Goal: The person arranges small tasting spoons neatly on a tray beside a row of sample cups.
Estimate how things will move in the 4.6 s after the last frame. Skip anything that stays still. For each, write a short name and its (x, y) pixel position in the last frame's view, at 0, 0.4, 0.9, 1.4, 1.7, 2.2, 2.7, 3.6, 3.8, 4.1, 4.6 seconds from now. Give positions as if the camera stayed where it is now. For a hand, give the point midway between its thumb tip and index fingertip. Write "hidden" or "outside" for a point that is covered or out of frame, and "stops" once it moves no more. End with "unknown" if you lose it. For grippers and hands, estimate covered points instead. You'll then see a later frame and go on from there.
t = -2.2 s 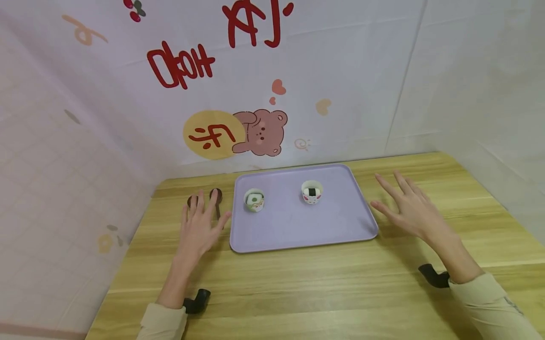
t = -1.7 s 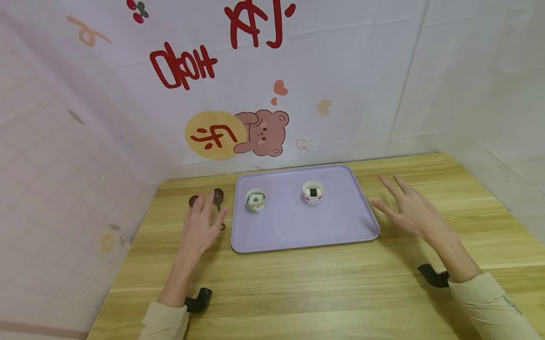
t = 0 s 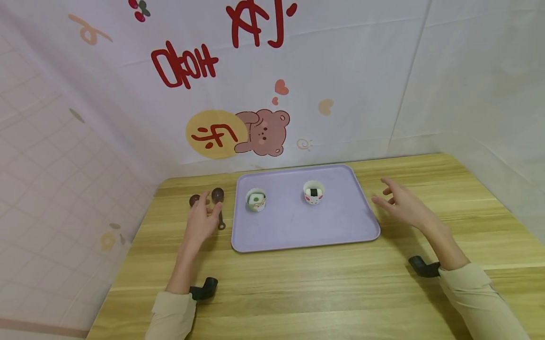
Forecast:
left hand: (214, 197) (215, 199) (211, 201) (213, 203) (213, 203) (216, 206) (219, 209) (221, 210) (221, 210) (220, 209) (220, 204)
right hand: (380, 189) (378, 193) (376, 198) (371, 205) (368, 210) (370, 214) stops

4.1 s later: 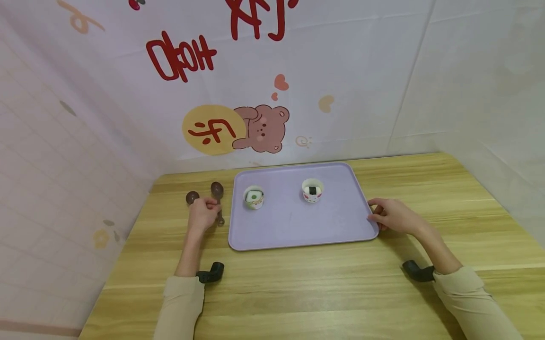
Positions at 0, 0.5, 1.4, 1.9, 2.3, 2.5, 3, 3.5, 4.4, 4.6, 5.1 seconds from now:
brown plastic spoon: (218, 199) (216, 194) (221, 186) (226, 183) (229, 182) (231, 181) (239, 180) (244, 179) (255, 180) (257, 180) (263, 179)
left hand: (217, 206) (217, 202) (222, 195) (227, 192) (230, 190) (233, 190) (240, 189) (246, 188) (257, 189) (259, 188) (265, 188)

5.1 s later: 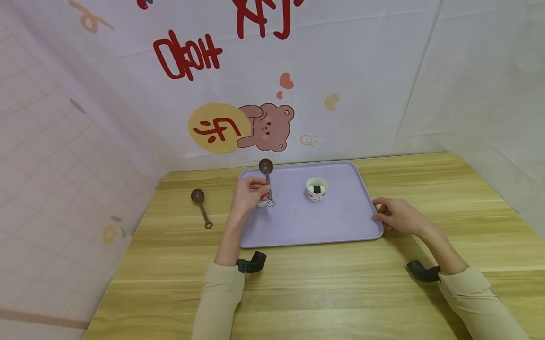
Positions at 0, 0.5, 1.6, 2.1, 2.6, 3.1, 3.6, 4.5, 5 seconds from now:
brown plastic spoon: (267, 178) (273, 179) (283, 181) (287, 183) (290, 185) (292, 188) stops
left hand: (269, 186) (275, 187) (286, 189) (289, 191) (292, 193) stops

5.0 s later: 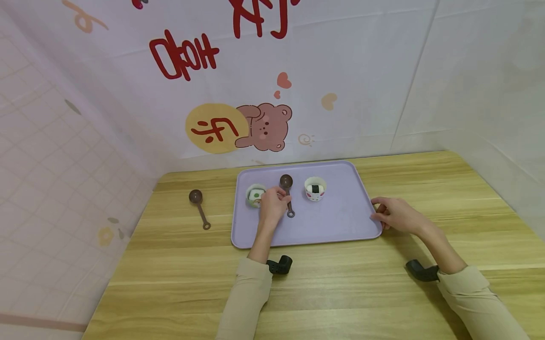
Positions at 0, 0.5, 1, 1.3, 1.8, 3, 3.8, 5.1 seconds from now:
left hand: (290, 197) (288, 192) (289, 190) (289, 188) (289, 187) (279, 185) (269, 185) (247, 188)

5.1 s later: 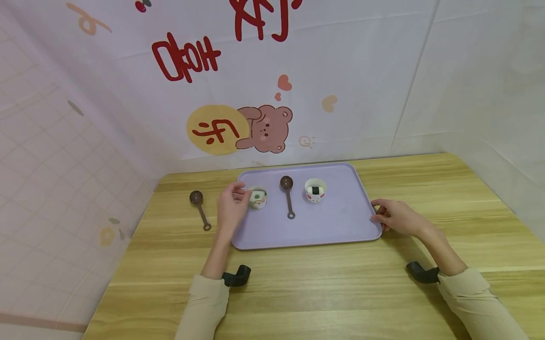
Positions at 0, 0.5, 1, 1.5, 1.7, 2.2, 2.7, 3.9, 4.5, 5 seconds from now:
left hand: (248, 189) (240, 192) (231, 193) (223, 194) (219, 195) (210, 197) (200, 199) (195, 209) (199, 215) (199, 216)

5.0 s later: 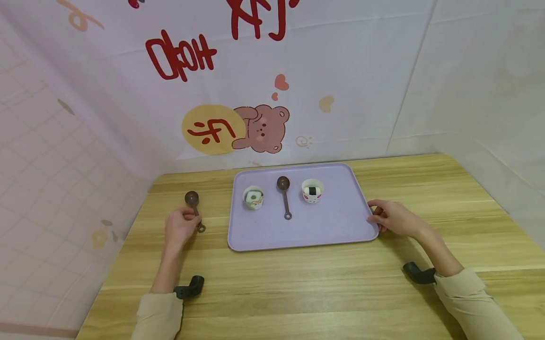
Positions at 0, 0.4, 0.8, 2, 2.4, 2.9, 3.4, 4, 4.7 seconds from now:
brown plastic spoon: (195, 208) (195, 209) (194, 208) (197, 199) (200, 194) (206, 190) (210, 186) (219, 181) (228, 178)
left hand: (195, 217) (196, 217) (194, 217) (197, 207) (201, 204) (207, 199) (211, 196) (221, 190) (230, 187)

